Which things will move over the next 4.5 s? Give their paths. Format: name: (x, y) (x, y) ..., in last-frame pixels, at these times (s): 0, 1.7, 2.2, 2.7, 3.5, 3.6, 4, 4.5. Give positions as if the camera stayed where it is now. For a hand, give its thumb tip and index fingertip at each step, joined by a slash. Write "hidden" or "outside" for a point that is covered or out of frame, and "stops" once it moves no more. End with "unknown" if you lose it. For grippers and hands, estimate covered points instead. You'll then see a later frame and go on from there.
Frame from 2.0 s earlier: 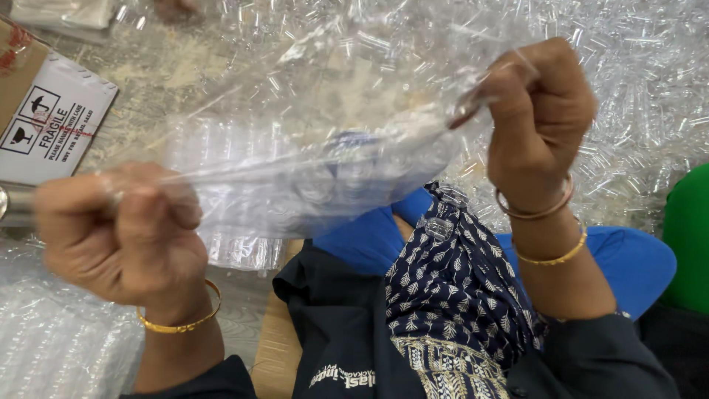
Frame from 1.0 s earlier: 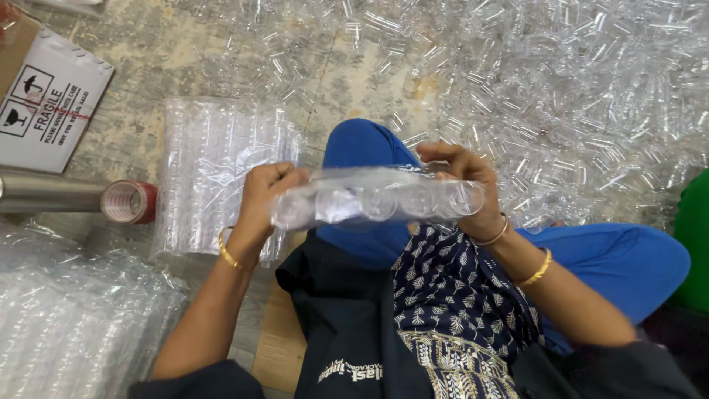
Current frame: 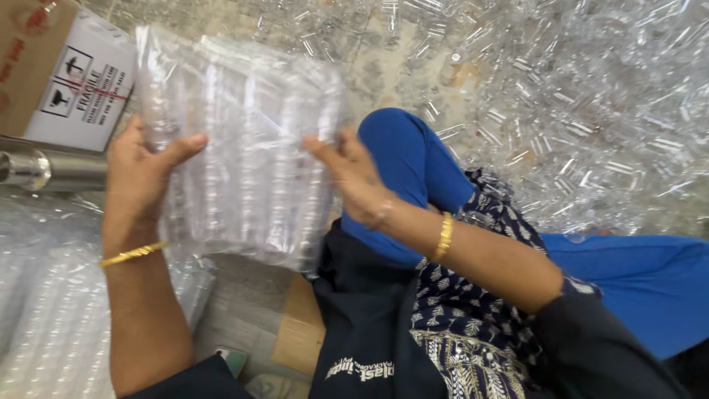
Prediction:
clear plastic bag packed with rows of cups: (244, 155) (234, 173) stops
nested stack of clear plastic cups: hidden hidden hidden hidden hidden hidden (547, 217) (488, 224)
left hand: (198, 147)/(179, 118) (323, 25)/(319, 35) outside (527, 67)/(530, 38) (530, 165)/(556, 133) (509, 220)/(541, 195) (493, 278)/(528, 250) (500, 176)/(482, 146)
right hand: (309, 143)/(315, 134) outside unknown

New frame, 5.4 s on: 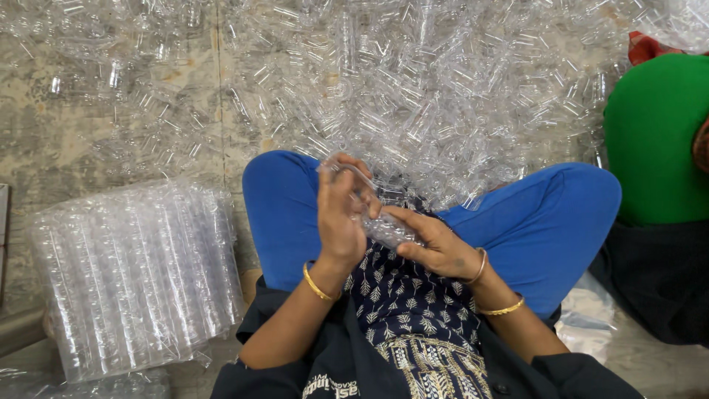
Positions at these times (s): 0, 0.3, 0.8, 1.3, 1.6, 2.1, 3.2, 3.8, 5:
nested stack of clear plastic cups: (388, 229) (426, 219) (525, 172) (482, 177) (481, 171) (475, 170) (435, 178) (383, 157) (329, 143)
left hand: (338, 173)/(346, 161) (367, 165)/(373, 145) (424, 127)/(426, 97) (429, 170)/(441, 129) (359, 140)/(368, 114) (418, 140)/(419, 116) (392, 226)/(390, 191) (382, 218)/(373, 185) (356, 213)/(343, 187)
right hand: (399, 249)/(385, 214) (439, 224)/(409, 201) (559, 158)/(523, 141) (511, 159)/(471, 148) (510, 155)/(471, 144) (498, 160)/(455, 155) (500, 218)/(523, 207) (558, 285)/(563, 272) (555, 254)/(558, 251)

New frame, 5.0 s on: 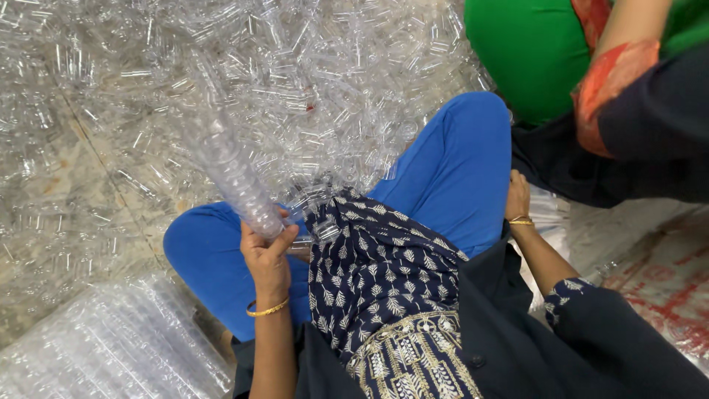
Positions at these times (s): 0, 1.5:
nested stack of clear plastic cups: (236, 177) (183, 175)
left hand: (295, 229)/(271, 211) (273, 230)/(247, 207)
right hand: (494, 176)/(495, 173) (527, 211)/(532, 184)

